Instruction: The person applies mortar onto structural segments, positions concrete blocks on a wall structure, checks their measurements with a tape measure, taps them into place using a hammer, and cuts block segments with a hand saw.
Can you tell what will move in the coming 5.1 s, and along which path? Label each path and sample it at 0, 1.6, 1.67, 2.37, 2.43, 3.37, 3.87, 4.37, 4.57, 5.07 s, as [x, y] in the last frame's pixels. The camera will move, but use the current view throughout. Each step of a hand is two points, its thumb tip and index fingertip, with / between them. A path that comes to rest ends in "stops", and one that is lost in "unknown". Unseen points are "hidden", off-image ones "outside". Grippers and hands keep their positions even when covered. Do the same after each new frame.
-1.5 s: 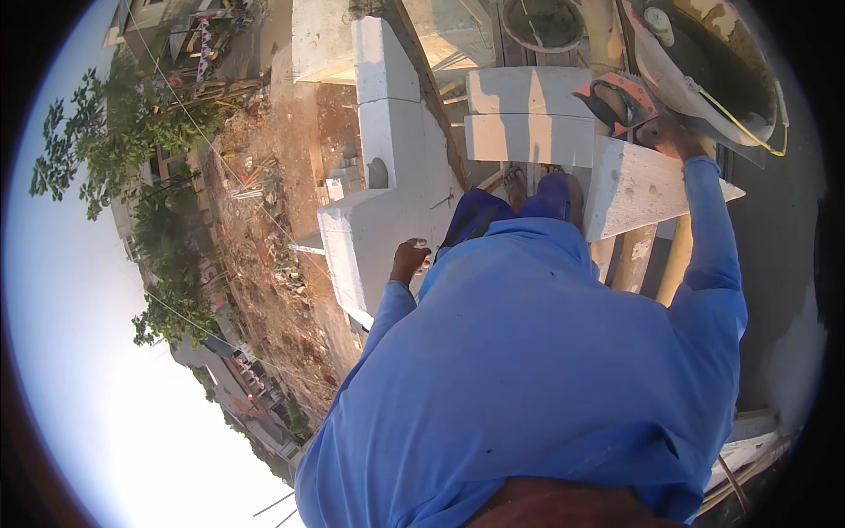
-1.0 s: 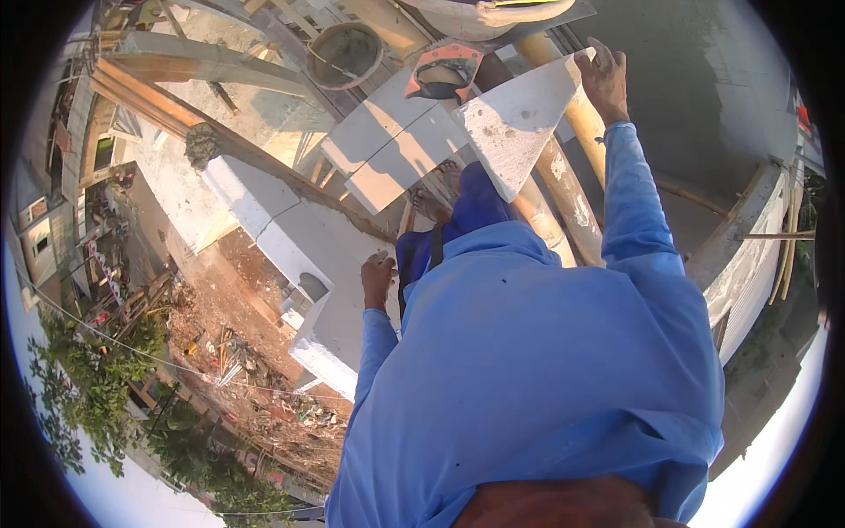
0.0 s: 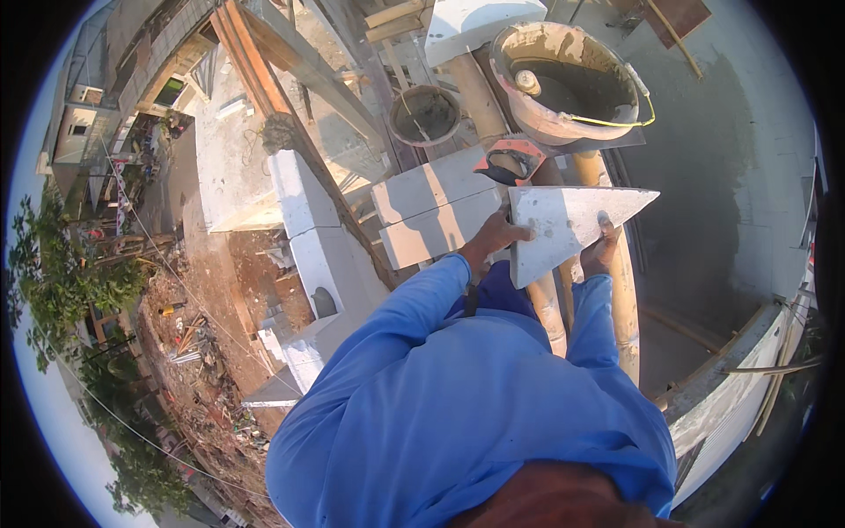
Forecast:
triangular white concrete block offcut: [565, 224] [590, 227] [593, 219] stops
black and orange tape measure: hidden hidden hidden hidden hidden [564, 386] [521, 282] [421, 270] [412, 272] [389, 406]
left hand: [533, 235]/[525, 207] [415, 297]/[416, 296] [411, 298]/[414, 299] [416, 302]/[403, 298] [417, 301]/[406, 298] [459, 227]/[459, 215] [512, 280]/[519, 261] [442, 290]/[407, 245] [432, 289]/[409, 257] [410, 405]/[398, 393]
right hand: [603, 218]/[606, 198] [629, 215]/[630, 216] [615, 217]/[615, 217] [572, 232]/[576, 222] [578, 232]/[581, 224] [562, 381]/[580, 395] [519, 297]/[522, 260] [419, 266]/[420, 258] [418, 259]/[420, 251] [346, 165]/[348, 163]

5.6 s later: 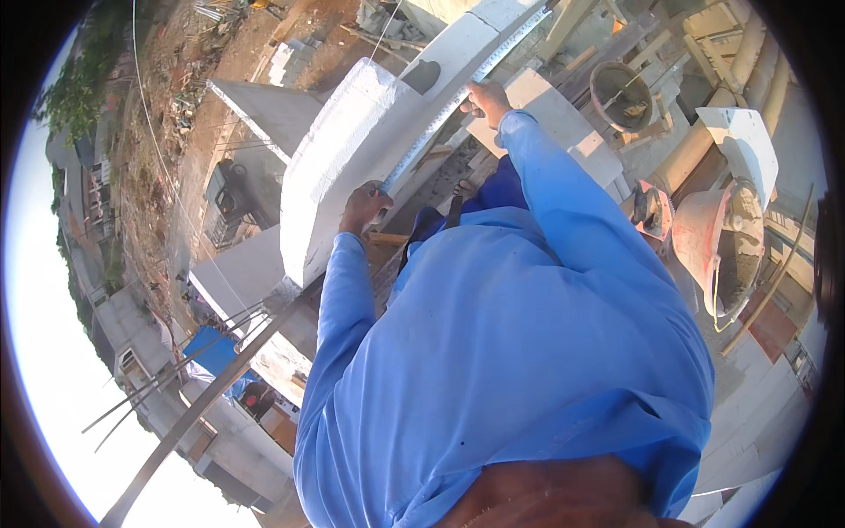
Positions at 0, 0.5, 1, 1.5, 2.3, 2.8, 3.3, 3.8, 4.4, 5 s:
black and orange tape measure: [375, 194] [367, 198] [358, 208] [356, 206] [349, 218] stops
left hand: [390, 202]/[382, 187] [378, 204]/[365, 187] [372, 212]/[356, 195] [370, 211]/[358, 199] [359, 223]/[346, 210] [358, 221]/[345, 213] [356, 219]/[343, 215] [353, 219]/[339, 215] [355, 219]/[342, 213] [355, 206]/[346, 206]
right hand: [465, 82]/[466, 92] [450, 85]/[452, 91] [441, 92]/[445, 95] [444, 84]/[446, 88] [457, 70]/[463, 74] [456, 71]/[462, 75] [456, 73]/[461, 77] [458, 71]/[464, 76] stops

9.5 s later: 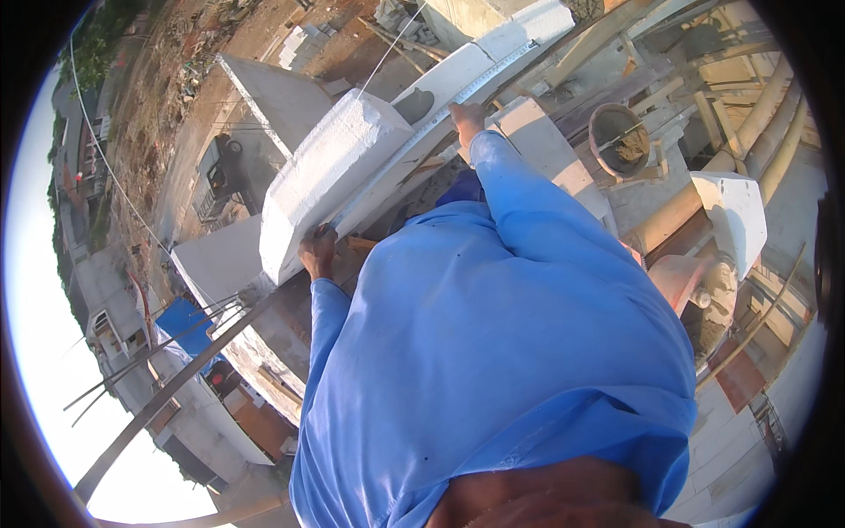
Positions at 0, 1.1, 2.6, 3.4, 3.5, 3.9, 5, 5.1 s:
right hand: [449, 106]/[456, 109] [452, 100]/[461, 104] [455, 101]/[461, 99] [461, 96]/[465, 95] [459, 98]/[463, 97] [457, 102]/[462, 102] stops

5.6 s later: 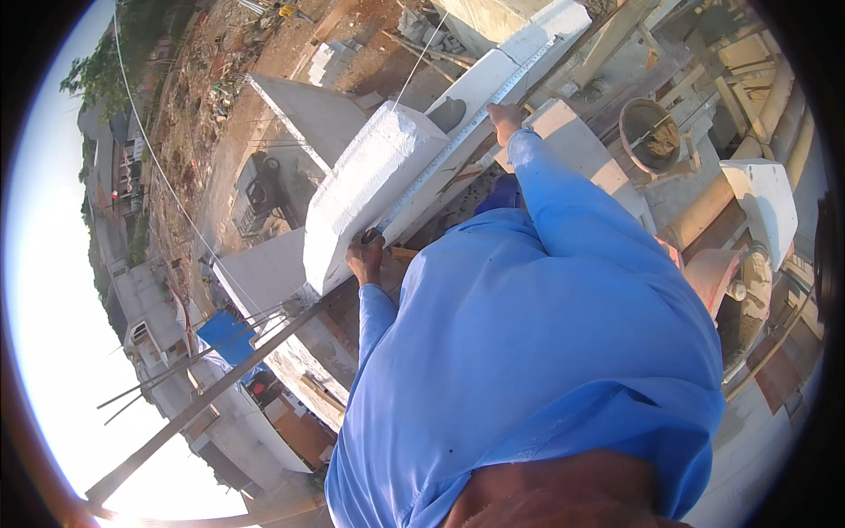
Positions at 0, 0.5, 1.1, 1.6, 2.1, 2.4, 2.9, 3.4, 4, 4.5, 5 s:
black and orange tape measure: [370, 238] [374, 239] [496, 183] [558, 257] [558, 257] [536, 267] [566, 237] [607, 270] [591, 269] [574, 295] [561, 302]
rectangular white concrete block: [562, 196] [562, 196] [562, 196] [562, 196] [562, 196] [562, 196] [562, 196] [553, 192] [552, 194] [549, 193] [585, 157]
left hand: [376, 239]/[366, 233] [384, 237]/[372, 230] [502, 193]/[490, 185] [532, 220]/[532, 208] [511, 214]/[508, 200] [508, 211]/[505, 204] [505, 162]/[498, 159] [505, 115]/[498, 122] [515, 123]/[518, 129] [535, 108]/[535, 113] [638, 73]/[624, 64]
right hand: [486, 106]/[489, 110] [486, 113]/[490, 113] [511, 178]/[506, 179] [567, 238]/[563, 239] [576, 244]/[566, 235] [560, 257]/[545, 253] [583, 235]/[583, 235] [616, 273]/[614, 263] [598, 268]/[595, 261] [583, 293]/[578, 281] [548, 270]/[545, 253]

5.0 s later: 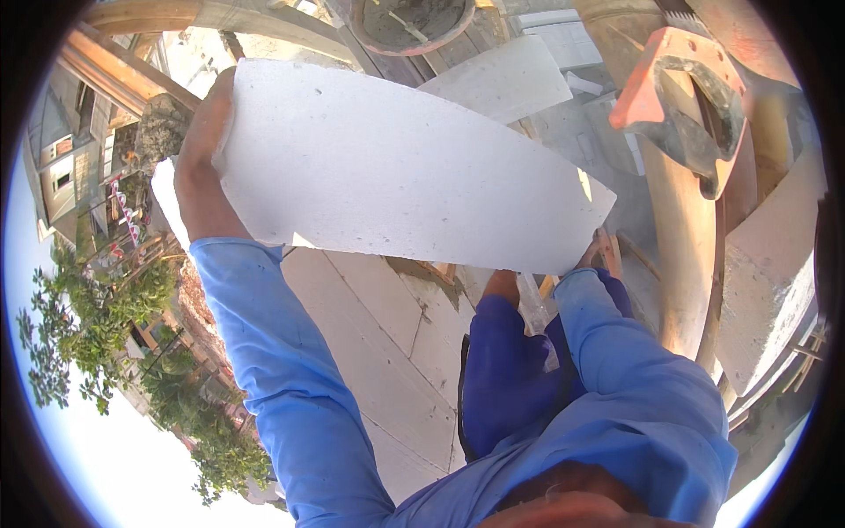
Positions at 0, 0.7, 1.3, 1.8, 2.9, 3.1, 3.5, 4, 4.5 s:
black and orange tape measure: [646, 237] [632, 422] [691, 470] [612, 482] [668, 495] [662, 489] [655, 495] [639, 497] [641, 485]
rectangular white concrete block: [409, 172] [472, 489] [705, 428] [705, 383] [689, 360] stops
right hand: [595, 226]/[569, 216] [659, 398]/[631, 386] [702, 468]/[704, 455] [619, 487]/[623, 473] [654, 508]/[692, 480] [649, 515]/[683, 473] [638, 515]/[665, 485] [629, 495]/[646, 479] [633, 490]/[642, 481]

